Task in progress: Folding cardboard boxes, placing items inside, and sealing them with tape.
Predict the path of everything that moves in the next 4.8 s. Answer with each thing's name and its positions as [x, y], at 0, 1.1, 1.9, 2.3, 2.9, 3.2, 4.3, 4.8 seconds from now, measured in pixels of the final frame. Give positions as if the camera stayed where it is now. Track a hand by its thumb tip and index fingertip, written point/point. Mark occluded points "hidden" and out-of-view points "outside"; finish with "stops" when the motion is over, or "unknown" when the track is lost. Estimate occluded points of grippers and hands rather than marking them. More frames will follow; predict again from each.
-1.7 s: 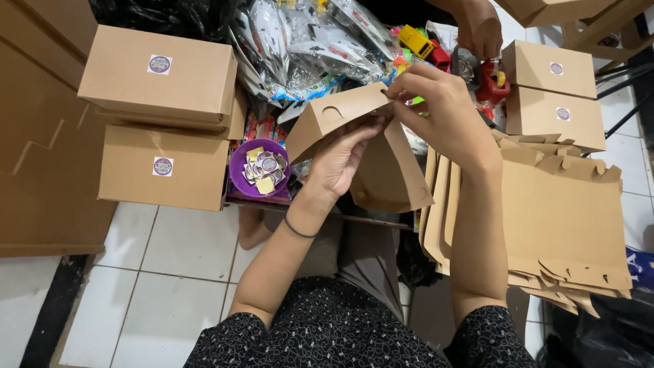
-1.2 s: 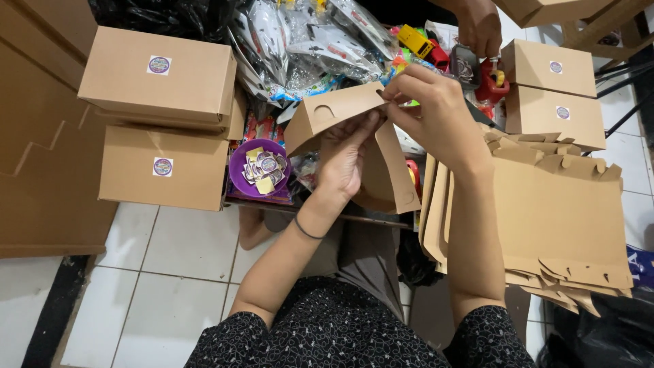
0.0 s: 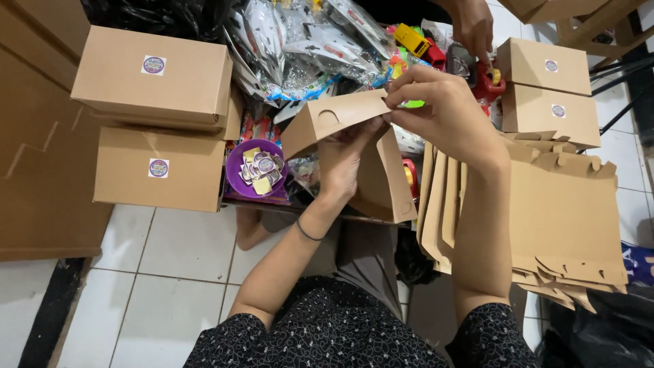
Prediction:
brown cardboard box with hinged lid: [366, 153] [379, 162] [364, 126] [358, 155] [362, 183] [362, 167] [349, 155] [350, 151]
left hand: [374, 124]/[369, 109] [342, 113]/[373, 69] [321, 117]/[305, 109] [297, 116]/[302, 133] [339, 180]/[325, 152] [344, 165]/[325, 140] unknown
right hand: [390, 116]/[388, 106] [369, 117]/[373, 109] [441, 90]/[438, 96] [414, 127]/[430, 136] [388, 178]/[392, 162] [400, 164]/[400, 156] [372, 177]/[379, 137] [391, 167]/[401, 132]

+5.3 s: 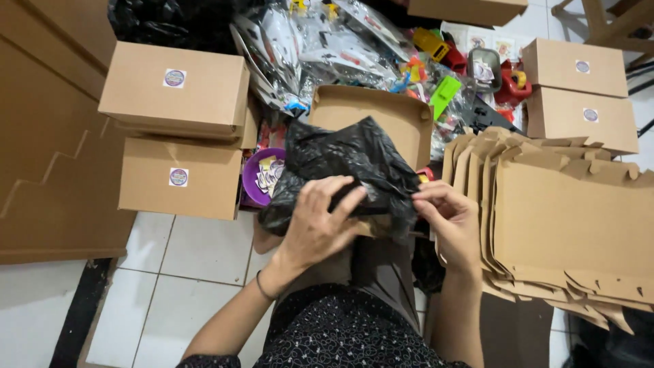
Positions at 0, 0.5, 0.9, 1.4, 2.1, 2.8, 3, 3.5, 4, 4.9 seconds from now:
black plastic bag: [345, 176] [372, 205] [381, 201] [383, 200] [365, 217] [360, 200] [368, 204] stops
white toy plane in clear wrapper: hidden hidden hidden hidden hidden hidden [377, 32] [377, 32] [385, 20] [361, 120]
left hand: [356, 222]/[365, 190] [345, 226]/[360, 213] [374, 241]/[366, 202] [325, 250]/[345, 248] [310, 209]/[319, 214] [342, 225]/[323, 184] [348, 217]/[330, 180] [331, 233]/[316, 202] [320, 236]/[307, 206] [363, 148]/[344, 111]
right hand: [413, 204]/[414, 197] [391, 230]/[399, 201] [414, 205]/[403, 194] [402, 202]/[400, 186] [408, 219]/[404, 213] [385, 226]/[388, 191] [362, 174]/[358, 147] [349, 20]/outside [385, 31]/[398, 12] [386, 150]/[384, 89]

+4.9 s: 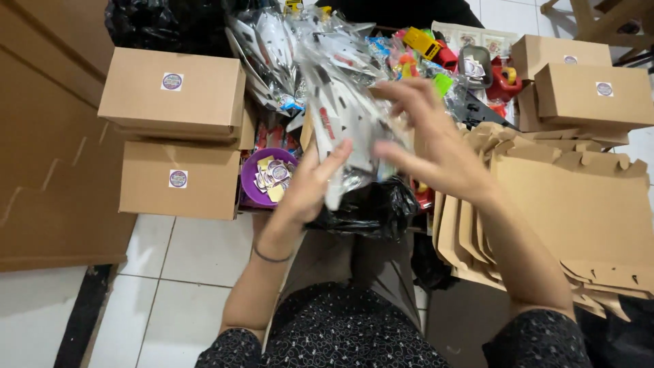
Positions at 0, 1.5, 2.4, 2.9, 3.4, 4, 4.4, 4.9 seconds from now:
black plastic bag: [368, 208] [368, 208] [343, 192] [351, 183] [346, 185] [353, 191] [372, 181] [361, 192]
white toy plane in clear wrapper: [345, 118] [357, 138] [338, 188] [346, 191] [356, 184] [368, 186] stops
small sticker: hidden hidden hidden hidden hidden hidden [270, 170] [330, 174]
left hand: [351, 146]/[332, 111] [364, 172]/[357, 146] [293, 175]/[300, 161] [303, 165]/[318, 156] [352, 209]/[361, 191] [361, 205]/[359, 190] [373, 199]/[371, 201] [372, 204]/[373, 203]
right hand: [373, 147]/[369, 88] [352, 196]/[373, 122] [363, 218]/[354, 169] [365, 214]/[358, 178] [364, 206]/[375, 187] [351, 164]/[346, 162] [279, 164]/[280, 167] [333, 165]/[339, 163]

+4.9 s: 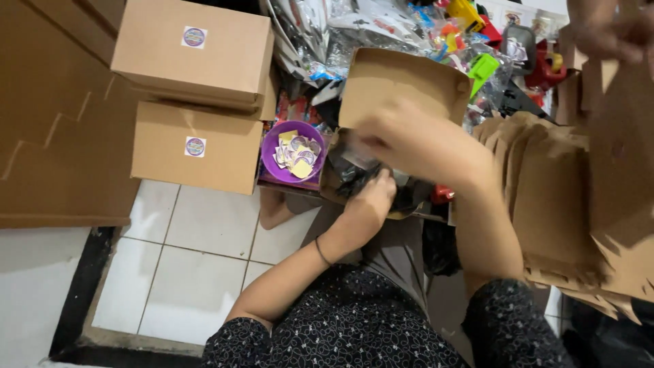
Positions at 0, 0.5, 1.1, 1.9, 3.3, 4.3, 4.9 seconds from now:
black plastic bag: [378, 176] [366, 163] [379, 169] [377, 159] [371, 166] [371, 166] [370, 173]
left hand: [390, 190]/[390, 188] [376, 194]/[378, 191] [382, 194]/[379, 194] [373, 185]/[372, 196] [359, 161]/[375, 152] [370, 163]/[379, 151] [353, 154]/[355, 144]
right hand: [361, 148]/[367, 146] [401, 155]/[388, 151] [469, 181]/[465, 175] [393, 169]/[396, 159] [381, 161]/[382, 154] [391, 162]/[389, 147] [400, 158]/[397, 156]

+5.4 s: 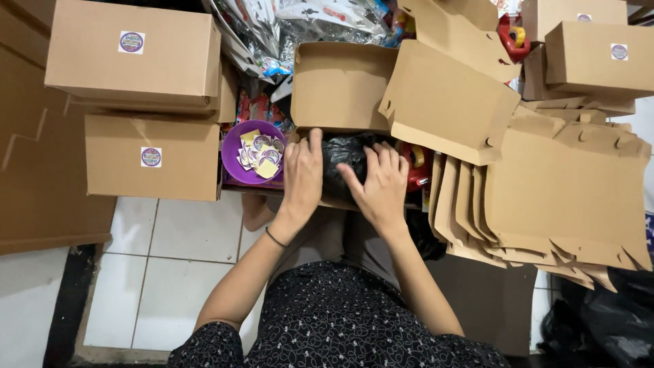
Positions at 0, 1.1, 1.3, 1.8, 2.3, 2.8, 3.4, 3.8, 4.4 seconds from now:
brown cardboard box with hinged lid: [342, 125] [342, 125] [342, 125] [342, 125] [339, 131] [353, 150] [350, 162] [345, 164] [329, 162]
black plastic bag: [345, 164] [340, 166] [340, 164] [330, 163] [327, 161] [324, 162] hidden hidden hidden
left hand: [319, 144]/[318, 134] [313, 153]/[315, 143] [321, 133]/[315, 120] [311, 65]/[281, 40] [290, 80]/[287, 48] [282, 134]/[301, 104] [283, 197]/[270, 167] [279, 190]/[278, 174] [286, 191]/[282, 177]
right hand: [338, 167]/[365, 149] [322, 202]/[336, 141] [326, 191]/[331, 143] [330, 186]/[331, 141] [335, 188]/[329, 145] [329, 184]/[330, 146] [325, 189]/[335, 150] [338, 201]/[339, 168] [325, 204]/[313, 172]

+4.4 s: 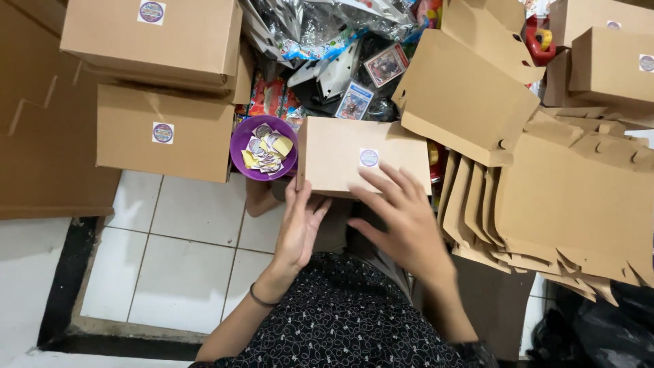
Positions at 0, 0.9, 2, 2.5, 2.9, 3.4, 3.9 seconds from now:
left hand: [305, 183]/[299, 168] [311, 185]/[313, 181] [352, 185]/[358, 192] [373, 192]/[374, 193] [375, 193]/[374, 194] [384, 192]/[380, 190] [388, 192]/[382, 190]
right hand: [339, 199]/[331, 165] [337, 209]/[320, 192] [400, 197]/[405, 186] [398, 198]/[397, 190] [400, 199]/[398, 192] [409, 196]/[413, 191] [412, 189]/[406, 184]

